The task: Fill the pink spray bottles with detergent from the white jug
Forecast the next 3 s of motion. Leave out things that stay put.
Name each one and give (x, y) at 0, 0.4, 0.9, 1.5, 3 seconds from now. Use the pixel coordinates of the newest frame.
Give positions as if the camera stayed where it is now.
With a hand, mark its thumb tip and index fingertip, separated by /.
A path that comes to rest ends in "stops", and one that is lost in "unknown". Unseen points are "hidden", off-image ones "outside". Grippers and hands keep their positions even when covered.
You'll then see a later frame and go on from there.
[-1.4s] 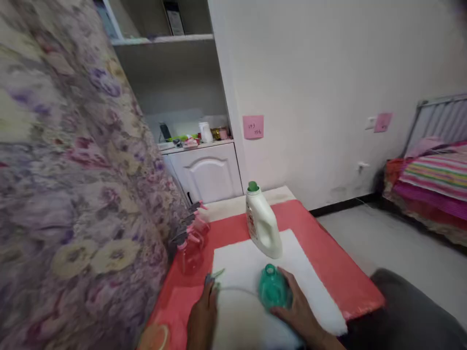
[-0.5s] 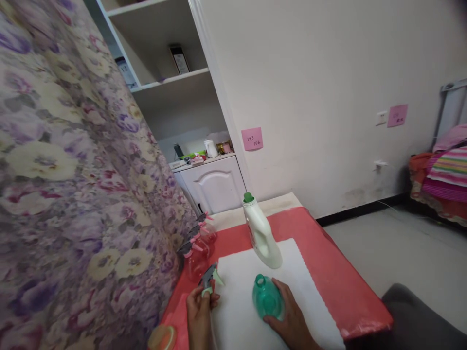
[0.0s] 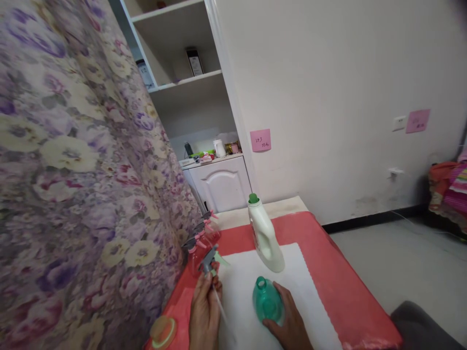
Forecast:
grey and green spray head: (217, 258) (222, 243) (228, 244) (254, 266) (260, 272)

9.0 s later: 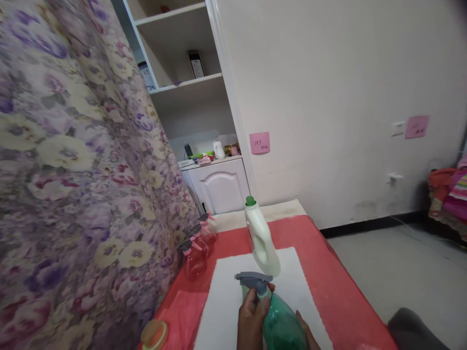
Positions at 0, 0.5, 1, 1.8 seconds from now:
green spray bottle: hidden hidden (282, 323) (258, 305)
left hand: (269, 296)/(270, 289) (270, 300)/(273, 293) (289, 346)/(273, 289) (259, 317)/(247, 282)

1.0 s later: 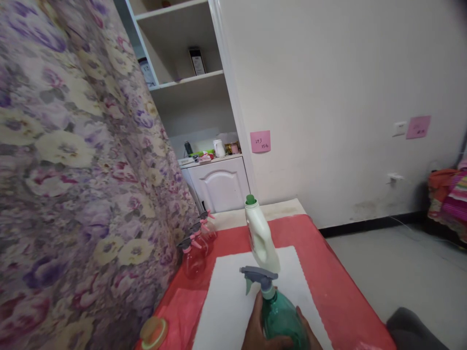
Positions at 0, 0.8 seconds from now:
green spray bottle: (282, 322) (258, 303)
grey and green spray head: (260, 277) (248, 276)
left hand: (289, 344)/(273, 287) (258, 315)/(246, 280)
right hand: (288, 304)/(270, 315) (289, 317)/(280, 320)

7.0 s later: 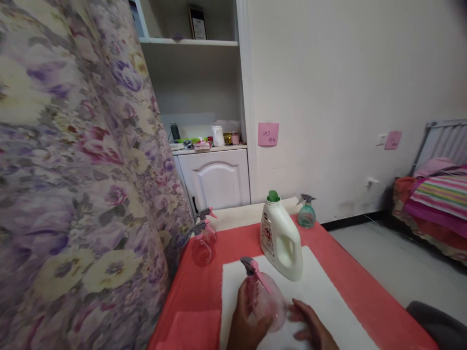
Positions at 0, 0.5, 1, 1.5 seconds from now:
pink spray bottle: (264, 301) (298, 325) stops
grey and pink spray head: (250, 266) (294, 284) (298, 280) (297, 280)
left hand: (265, 312)/(250, 280) (284, 332)/(273, 292) (260, 320)/(251, 292) (266, 330)/(257, 295)
right hand: outside/(290, 304) (300, 349)/(298, 297) outside/(299, 299) outside/(299, 299)

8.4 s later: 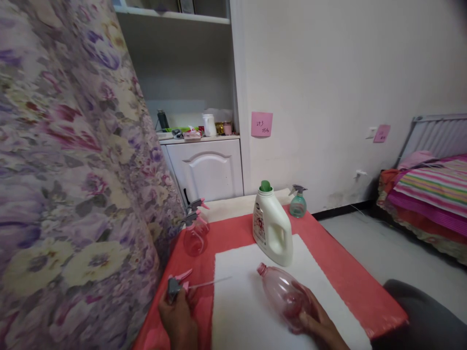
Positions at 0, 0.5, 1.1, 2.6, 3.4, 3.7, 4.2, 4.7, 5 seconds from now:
pink spray bottle: (284, 295) (285, 295) (285, 296) (257, 292) (261, 295) stops
right hand: (302, 314)/(295, 284) (303, 313)/(295, 283) (303, 312)/(294, 283) (295, 292)/(293, 270) (278, 232)/(280, 233) (274, 232)/(283, 243) stops

